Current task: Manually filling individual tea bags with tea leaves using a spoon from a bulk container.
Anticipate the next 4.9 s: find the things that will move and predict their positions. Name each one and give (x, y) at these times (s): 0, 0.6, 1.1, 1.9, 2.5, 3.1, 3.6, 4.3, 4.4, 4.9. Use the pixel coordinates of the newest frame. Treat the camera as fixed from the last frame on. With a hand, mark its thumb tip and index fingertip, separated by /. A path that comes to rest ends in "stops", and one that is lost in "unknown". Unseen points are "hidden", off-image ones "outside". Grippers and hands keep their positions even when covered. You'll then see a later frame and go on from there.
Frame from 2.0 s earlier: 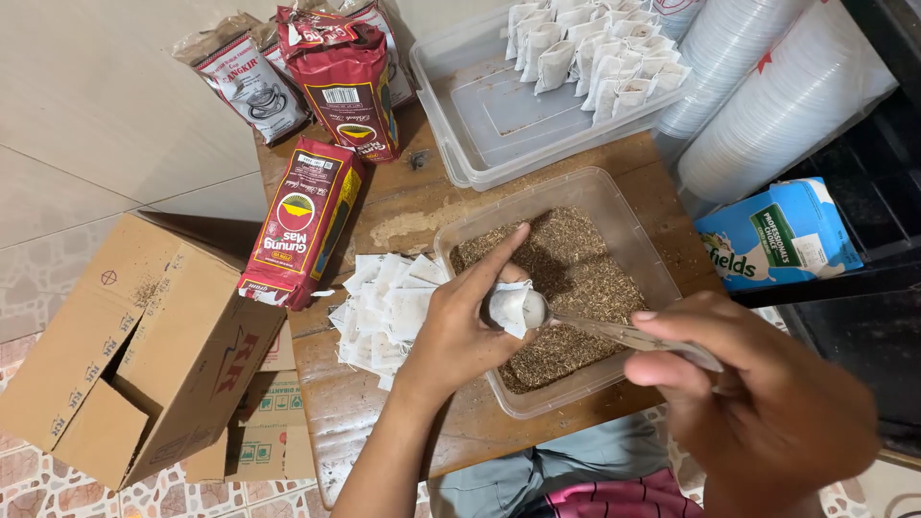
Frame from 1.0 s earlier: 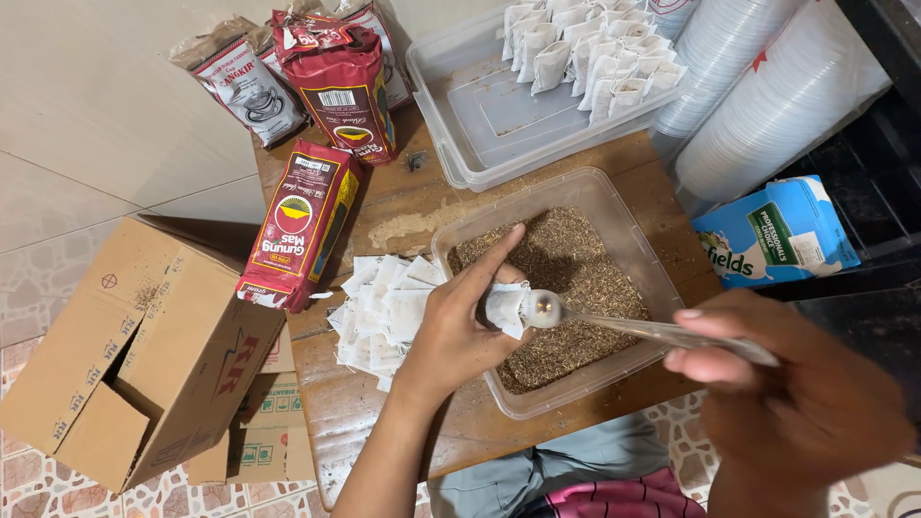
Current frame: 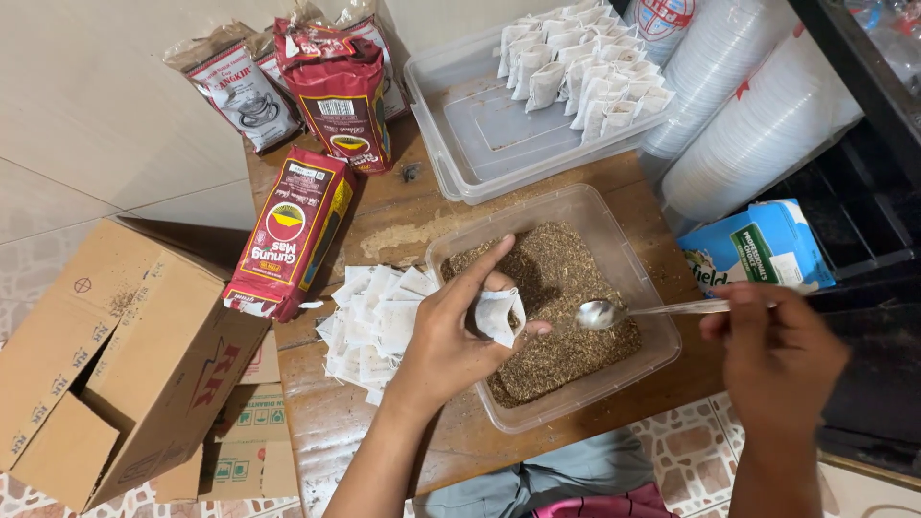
metal spoon: (676, 308) (629, 330) (639, 343) stops
white paper tea bag: (497, 315) (494, 309) (495, 310) (552, 298) (555, 299) (545, 323) (631, 324) (770, 282) (662, 254) (654, 258)
left hand: (544, 337)/(506, 240) (525, 325)/(499, 236) (507, 325)/(498, 241) (532, 310)/(535, 286) (537, 312)/(539, 295) (547, 324)/(549, 309) (468, 301)/(489, 272) (464, 296)/(483, 269) (463, 296)/(480, 270) (447, 296)/(469, 275)
right hand: (742, 284)/(722, 289) (689, 329)/(684, 329) (546, 373)/(559, 357) (601, 305)/(593, 291) (594, 301)/(592, 293) (571, 322)/(557, 318) (641, 302)/(645, 280) (694, 278)/(713, 280) (688, 263)/(704, 266) (712, 273)/(731, 269)

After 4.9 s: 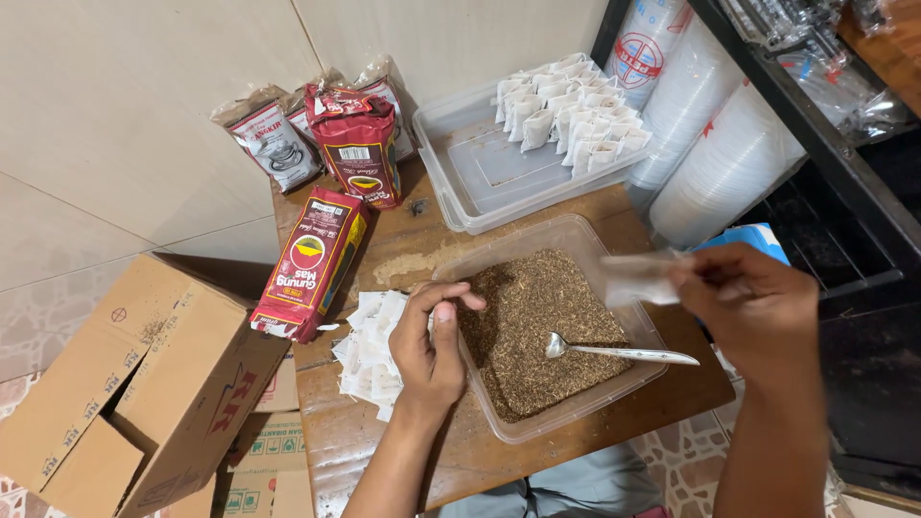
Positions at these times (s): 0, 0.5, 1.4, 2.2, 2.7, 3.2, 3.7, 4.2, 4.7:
white paper tea bag: (638, 279) (671, 280) (672, 271) (787, 309) (647, 286) (663, 309) (751, 326) (534, 315) (514, 320)
left hand: (447, 311)/(466, 293) (444, 311)/(464, 295) (441, 311)/(460, 293) (441, 309)/(459, 293) (442, 308)/(460, 292) (441, 310)/(459, 292) (441, 311)/(459, 294) (564, 387)/(511, 291) (531, 338)/(509, 287)
right hand: (690, 291)/(707, 287) (722, 304)/(726, 270) (695, 279)/(708, 268) (750, 292)/(725, 292) (733, 326)/(727, 278) (700, 294)/(712, 288) (741, 303)/(720, 300) (564, 346)/(559, 321) (527, 331)/(539, 311)

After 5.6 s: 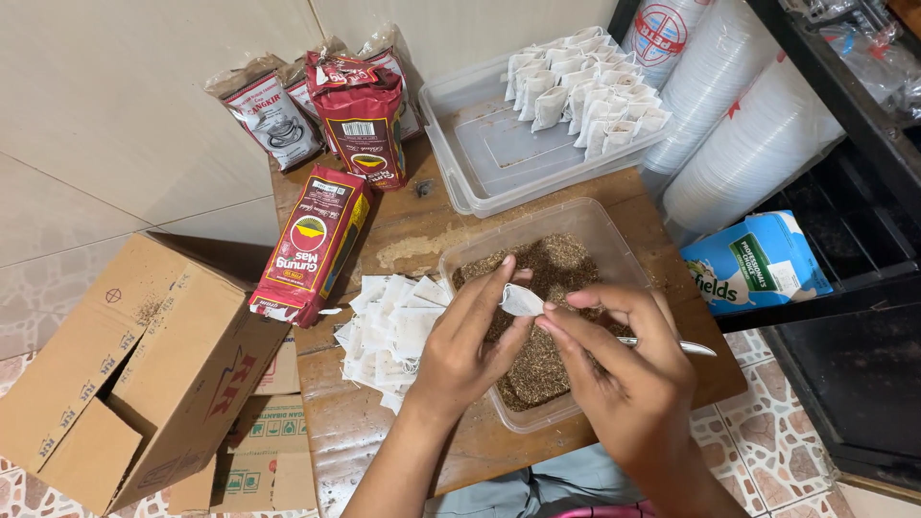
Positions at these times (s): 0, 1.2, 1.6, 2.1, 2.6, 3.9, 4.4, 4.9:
metal spoon: (629, 341) (629, 341) (628, 337) (603, 332) (698, 300) (629, 317) (620, 327) (623, 317)
white paper tea bag: (521, 301) (505, 287) (473, 274) (498, 288) (514, 300) (531, 315) stops
left hand: (532, 315)/(510, 265) (512, 295)/(488, 251) (496, 282)/(491, 260) (513, 298)/(484, 236) (523, 312)/(500, 242) (544, 338)/(541, 263) (539, 335)/(542, 282) (538, 339)/(544, 277)
right hand: (552, 327)/(548, 305) (650, 293)/(670, 278) (693, 345)/(698, 337) (636, 333)/(615, 320) (797, 287)/(760, 299) (673, 298)/(649, 309) (660, 322)/(641, 320) (677, 293)/(649, 315)

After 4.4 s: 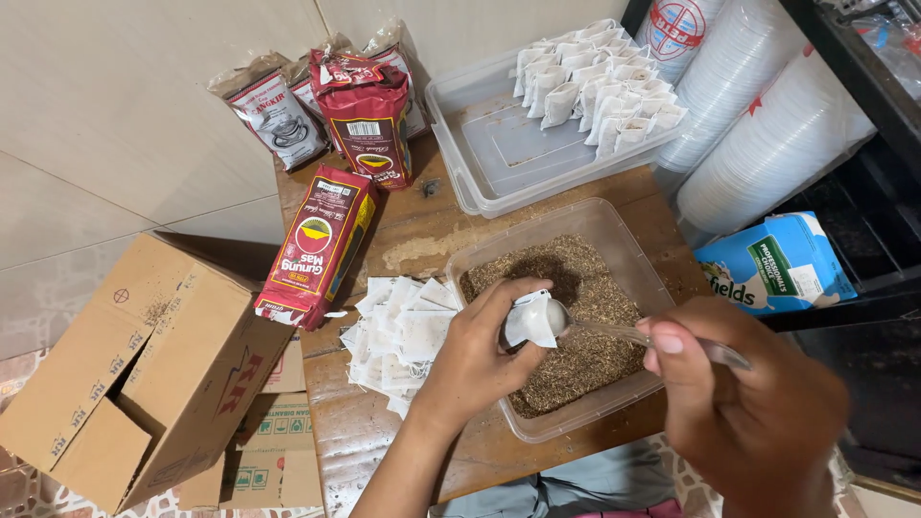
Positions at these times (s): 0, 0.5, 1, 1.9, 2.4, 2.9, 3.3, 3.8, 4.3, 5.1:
metal spoon: (630, 334) (635, 322) (685, 293) (676, 302) (633, 336) (617, 349) (690, 310) (608, 336) (666, 314) (674, 342)
white paper tea bag: (530, 319) (531, 321) (515, 311) (519, 307) (519, 309) (527, 323) (507, 305) (498, 299) (513, 306) (517, 310)
left hand: (546, 339)/(550, 286) (546, 344)/(552, 281) (541, 329)/(531, 259) (531, 325)/(535, 268) (529, 325)/(533, 269) (543, 332)/(547, 281) (536, 308)/(520, 263) (523, 300)/(509, 258) (525, 315)/(523, 261) (535, 318)/(526, 262)
right hand: (674, 332)/(654, 329) (692, 301)/(662, 322) (744, 277)/(713, 285) (771, 289)/(729, 295) (727, 390)/(683, 359) (701, 362)/(661, 349) (772, 303)/(739, 306) (653, 329)/(630, 328) (765, 306)/(733, 304) (796, 381)/(742, 352)

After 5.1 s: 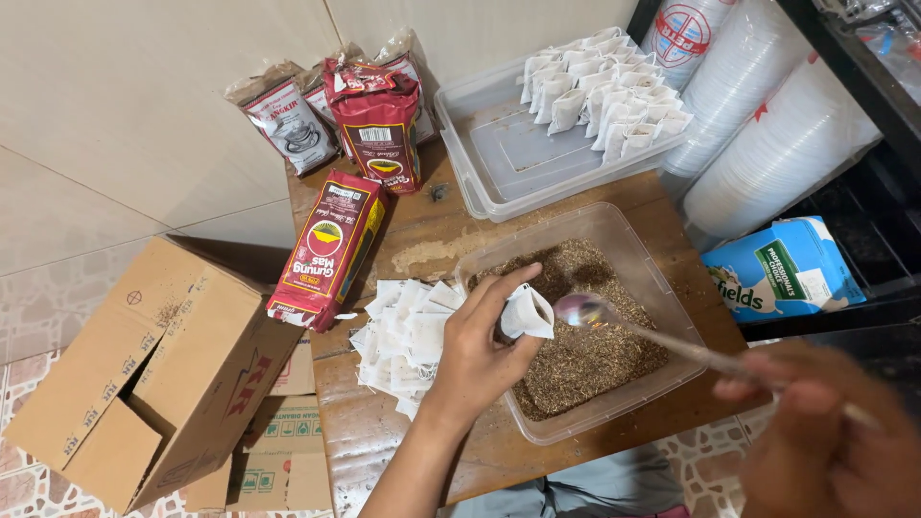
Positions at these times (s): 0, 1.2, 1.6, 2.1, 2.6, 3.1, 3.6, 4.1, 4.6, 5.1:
metal spoon: (684, 347) (663, 347) (634, 342) stops
white paper tea bag: (527, 314) (514, 306) (523, 314) (556, 309) (597, 323) (692, 319) (665, 285) (813, 315) (695, 253) (717, 303)
left hand: (544, 322)/(536, 267) (539, 310)/(519, 261) (548, 318)/(530, 271) (572, 343)/(547, 274) (556, 327)/(539, 273) (464, 280)/(476, 257) (450, 278)/(461, 259) (445, 280)/(454, 260) stops
right hand: (806, 386)/(751, 357) (705, 352)/(707, 344) (654, 342)/(660, 325) (595, 323)/(595, 309) (619, 326)/(623, 317) (696, 295)/(702, 301) (724, 270)/(712, 274) (734, 287)/(742, 303) (732, 267)/(734, 254) (739, 290)/(737, 268)

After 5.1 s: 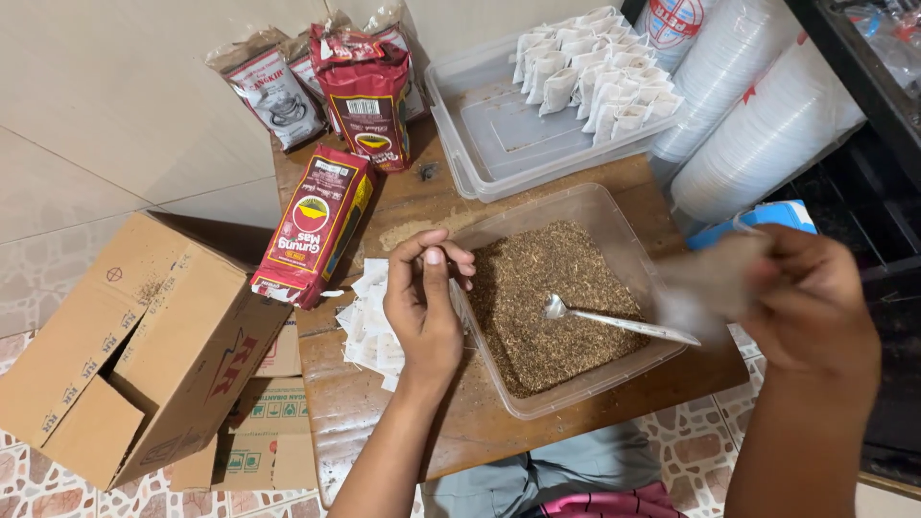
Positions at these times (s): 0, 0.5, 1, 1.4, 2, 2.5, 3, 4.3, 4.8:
white paper tea bag: (705, 283) (749, 283) (705, 306) (673, 255) (700, 291) (772, 310) (729, 283) (536, 311) (530, 295)
left hand: (435, 255)/(443, 235) (433, 255)/(443, 237) (434, 254)/(441, 236) (434, 255)/(442, 236) (435, 256)/(442, 237) (436, 256)/(443, 238) (441, 258)/(449, 238) (552, 333)/(554, 270) (541, 315)/(538, 258)
right hand: (727, 270)/(726, 249) (711, 255)/(713, 239) (707, 279)/(709, 289) (690, 260)/(709, 269) (721, 279)/(730, 257) (737, 291)/(736, 245) (701, 264)/(701, 271) (540, 304)/(553, 298) (569, 298)/(562, 288)

